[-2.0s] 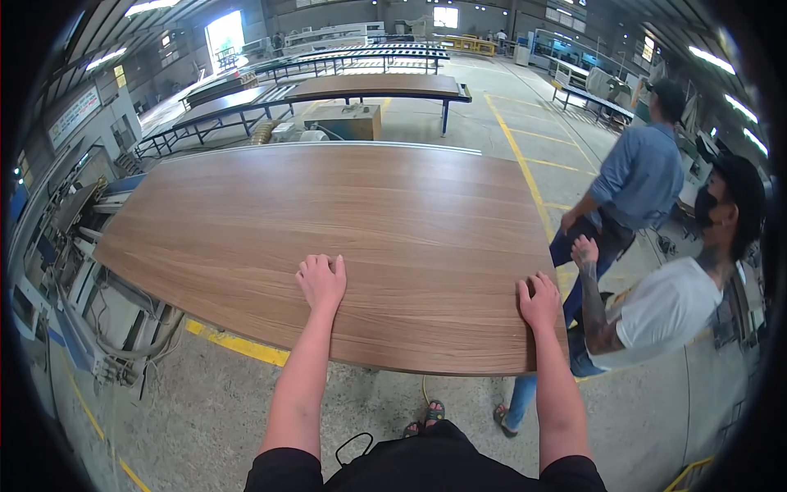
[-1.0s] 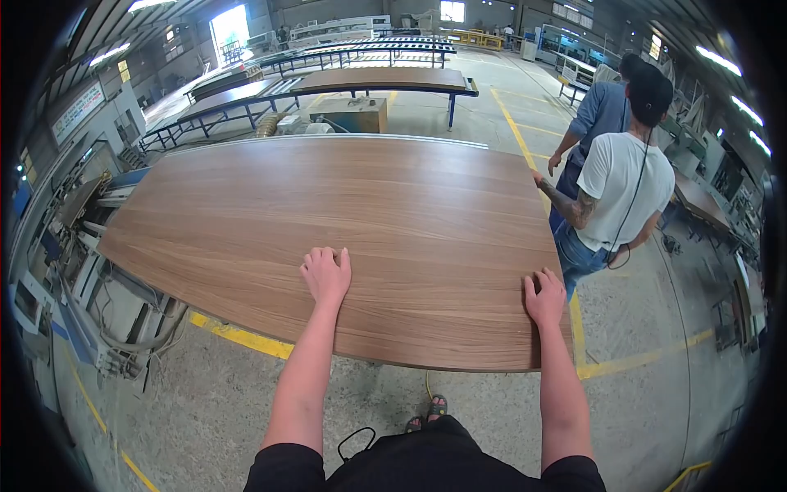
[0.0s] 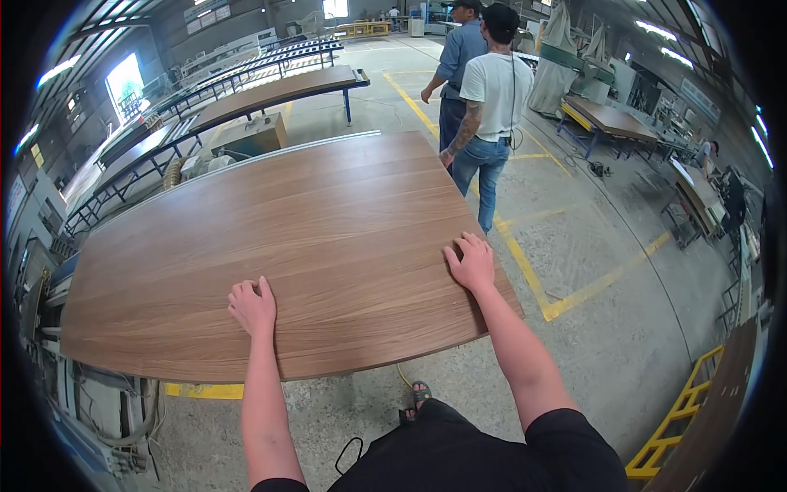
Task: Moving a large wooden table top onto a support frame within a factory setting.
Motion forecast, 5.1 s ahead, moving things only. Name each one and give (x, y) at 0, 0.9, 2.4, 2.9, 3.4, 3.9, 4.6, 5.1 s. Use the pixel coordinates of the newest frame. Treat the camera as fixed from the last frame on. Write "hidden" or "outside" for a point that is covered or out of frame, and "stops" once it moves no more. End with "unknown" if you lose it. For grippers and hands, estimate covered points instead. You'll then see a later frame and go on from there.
large brown wooden table top: (278, 244) (275, 245) (277, 244) (287, 240) (289, 243) (292, 243) stops

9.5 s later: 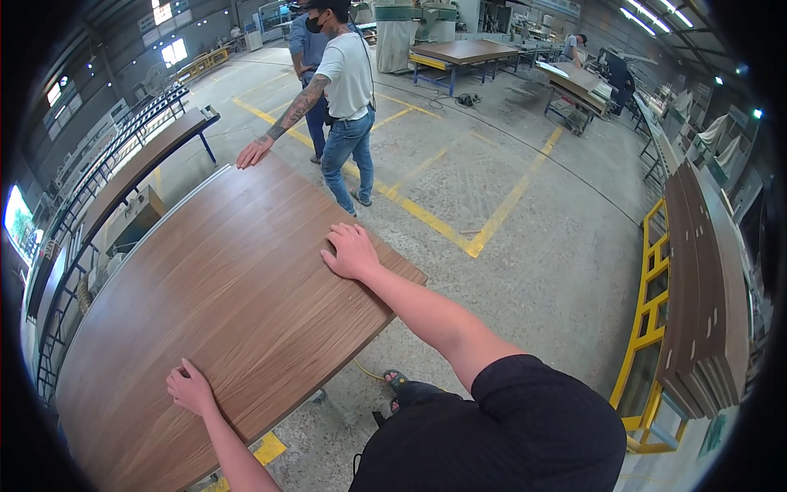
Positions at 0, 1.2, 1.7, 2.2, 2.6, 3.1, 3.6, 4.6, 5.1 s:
large brown wooden table top: (194, 311) (184, 315) (168, 336) (158, 355) (161, 351) (174, 336) (181, 318) (190, 311) (193, 311)

